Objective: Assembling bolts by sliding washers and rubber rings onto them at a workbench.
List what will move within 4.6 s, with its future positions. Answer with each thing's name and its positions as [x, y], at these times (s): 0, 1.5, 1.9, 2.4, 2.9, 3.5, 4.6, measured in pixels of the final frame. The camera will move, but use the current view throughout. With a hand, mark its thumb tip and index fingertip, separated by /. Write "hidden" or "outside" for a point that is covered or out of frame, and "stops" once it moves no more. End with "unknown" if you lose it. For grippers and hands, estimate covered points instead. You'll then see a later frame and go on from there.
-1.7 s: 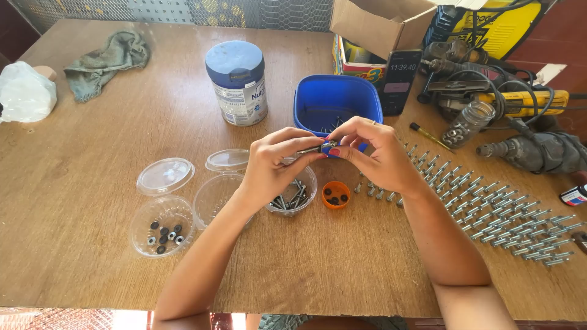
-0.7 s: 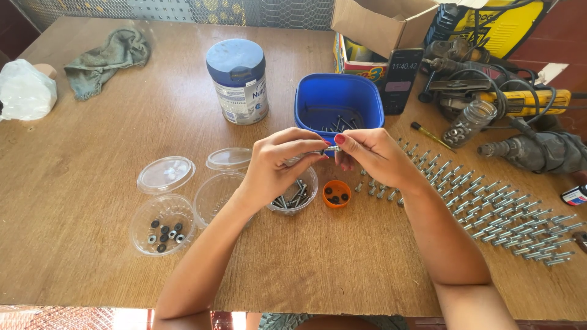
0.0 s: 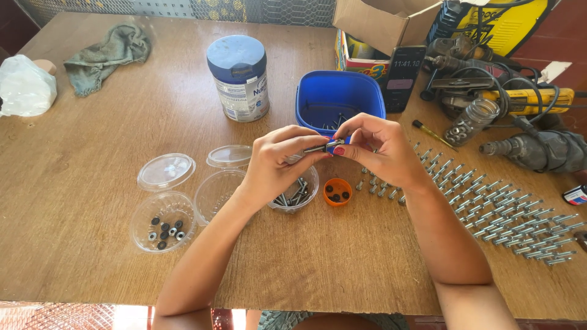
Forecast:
silver threaded bolt: [324, 147] [323, 148] [326, 145] [325, 146] [323, 143] [326, 144] [189, 202]
black rubber sealing washer: [326, 147] [326, 148] [325, 146] [325, 146] [322, 144] [324, 145] [183, 206]
left hand: [325, 152]/[329, 141] [327, 153]/[330, 142] [327, 152]/[329, 139] [324, 151]/[330, 140] [324, 149]/[327, 138] [324, 151]/[326, 139] [188, 212]/[182, 203]
right hand: [337, 147]/[335, 138] [338, 142]/[330, 144] [333, 151]/[335, 136] [340, 142]/[331, 150] [340, 138]/[332, 138] [334, 145]/[337, 138] [204, 196]/[203, 194]

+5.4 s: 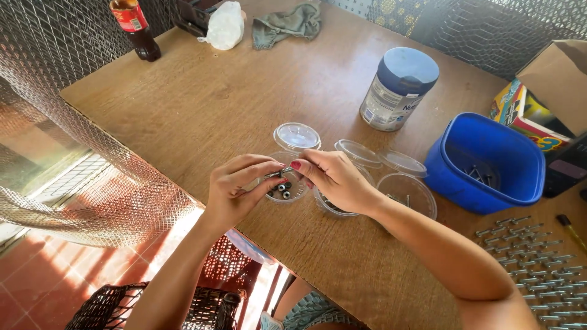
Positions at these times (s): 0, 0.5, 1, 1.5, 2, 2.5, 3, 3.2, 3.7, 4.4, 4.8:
silver threaded bolt: [281, 171] [280, 171] [278, 174] [291, 176] [348, 172] [466, 200] [525, 202] [519, 208] [526, 204] [531, 208] [520, 204]
black rubber sealing washer: [280, 172] [276, 173] [278, 173] [290, 176] [343, 174] [470, 202] [514, 200] [515, 206] [530, 204] [527, 206] [524, 203]
left hand: [283, 179]/[283, 169] [279, 178]/[278, 168] [282, 180]/[281, 169] [292, 181]/[293, 172] [341, 180]/[344, 169] [466, 205]/[478, 199] [507, 207]/[520, 193] [509, 210]/[524, 201] [525, 209]/[543, 200] [524, 209]/[542, 204] [519, 209]/[534, 198]
right hand: [295, 161]/[297, 178] [289, 176]/[285, 161] [292, 165]/[289, 176] [300, 161]/[304, 190] [349, 173]/[349, 171] [475, 188]/[465, 223] [525, 201]/[520, 198] [527, 210]/[517, 206] [535, 205]/[519, 219] [547, 207]/[509, 217] [527, 202]/[508, 213]

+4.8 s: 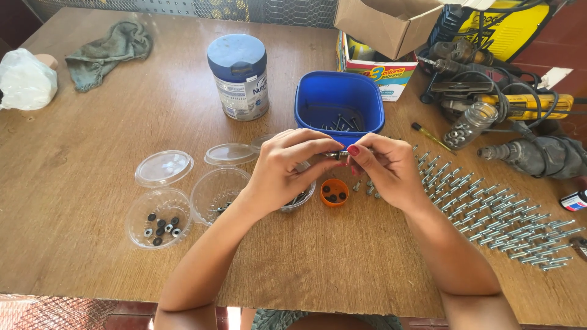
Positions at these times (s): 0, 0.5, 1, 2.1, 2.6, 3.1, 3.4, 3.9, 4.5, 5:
silver threaded bolt: [342, 154] [351, 151] [345, 156] [345, 155] [352, 149] [342, 153] [335, 153] [346, 148] [255, 185] hidden
black rubber sealing washer: [338, 155] [336, 150] [334, 159] [334, 157] [332, 151] [328, 150] [324, 149] [302, 151] hidden hidden
left hand: [337, 161]/[341, 147] [335, 158]/[335, 148] [334, 161]/[340, 152] [336, 161]/[341, 150] [336, 158]/[334, 144] [331, 159]/[330, 144] [326, 157]/[327, 142] [306, 160]/[306, 145] [162, 217]/[157, 209] [162, 224]/[155, 213]
right hand: [351, 148]/[345, 163] [347, 153]/[345, 147] [353, 152]/[338, 155] [354, 145]/[344, 171] [345, 153]/[342, 145] [342, 159]/[340, 144] [341, 158]/[330, 157] [343, 150]/[346, 141] [257, 190]/[254, 183] [230, 191]/[224, 190]

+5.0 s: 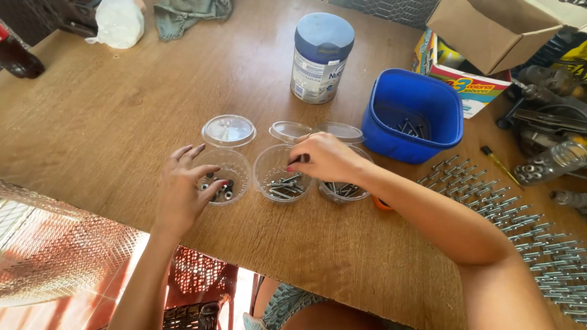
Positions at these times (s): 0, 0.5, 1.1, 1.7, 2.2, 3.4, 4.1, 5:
silver threaded bolt with washer: hidden hidden hidden [483, 151] [470, 158] [469, 157] [474, 163] [461, 158]
left hand: [221, 183]/[218, 171] [271, 177]/[267, 165] [379, 167]/[383, 156] [463, 159]/[465, 153] [452, 157]/[455, 157] [445, 155]/[451, 158] [452, 163]/[456, 166] [445, 156]/[450, 159]
right hand: [291, 168]/[286, 166] [327, 182]/[333, 179] [353, 164]/[357, 157] [501, 158]/[497, 145] [471, 172]/[493, 147] [473, 163]/[484, 150] [474, 180]/[485, 156] [474, 152]/[455, 168]

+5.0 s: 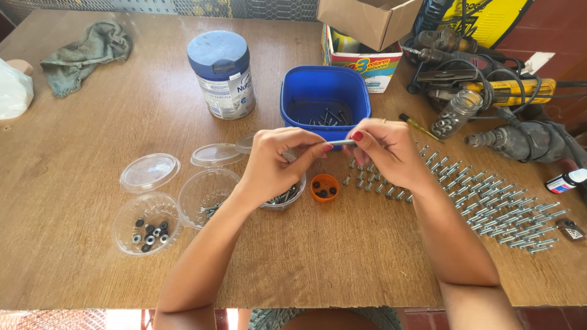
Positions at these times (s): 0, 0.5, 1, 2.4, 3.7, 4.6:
right hand: [353, 132]/[347, 151] [345, 148]/[347, 130] [351, 141]/[350, 165] [353, 150]/[350, 148] [346, 152]/[350, 127] [349, 150]/[352, 132]

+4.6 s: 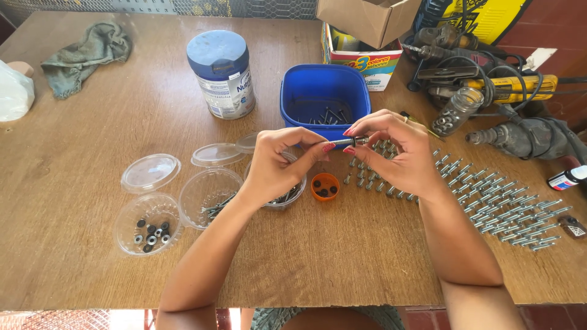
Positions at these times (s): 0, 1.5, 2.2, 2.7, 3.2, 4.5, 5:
silver threaded bolt with washer: [348, 141] [348, 147] [348, 154] [352, 143] [348, 152] [352, 144] [347, 150]
left hand: [328, 146]/[331, 149] [334, 152]/[338, 153] [338, 157]/[342, 158] [331, 148]/[335, 150] [338, 155]/[341, 155] [331, 149]/[335, 150] [337, 155]/[341, 155]
right hand: [349, 148]/[352, 130] [354, 148]/[348, 151] [354, 151]/[352, 159] [348, 151]/[351, 134] [355, 145]/[354, 170] [348, 152]/[351, 136] [351, 143]/[352, 169]

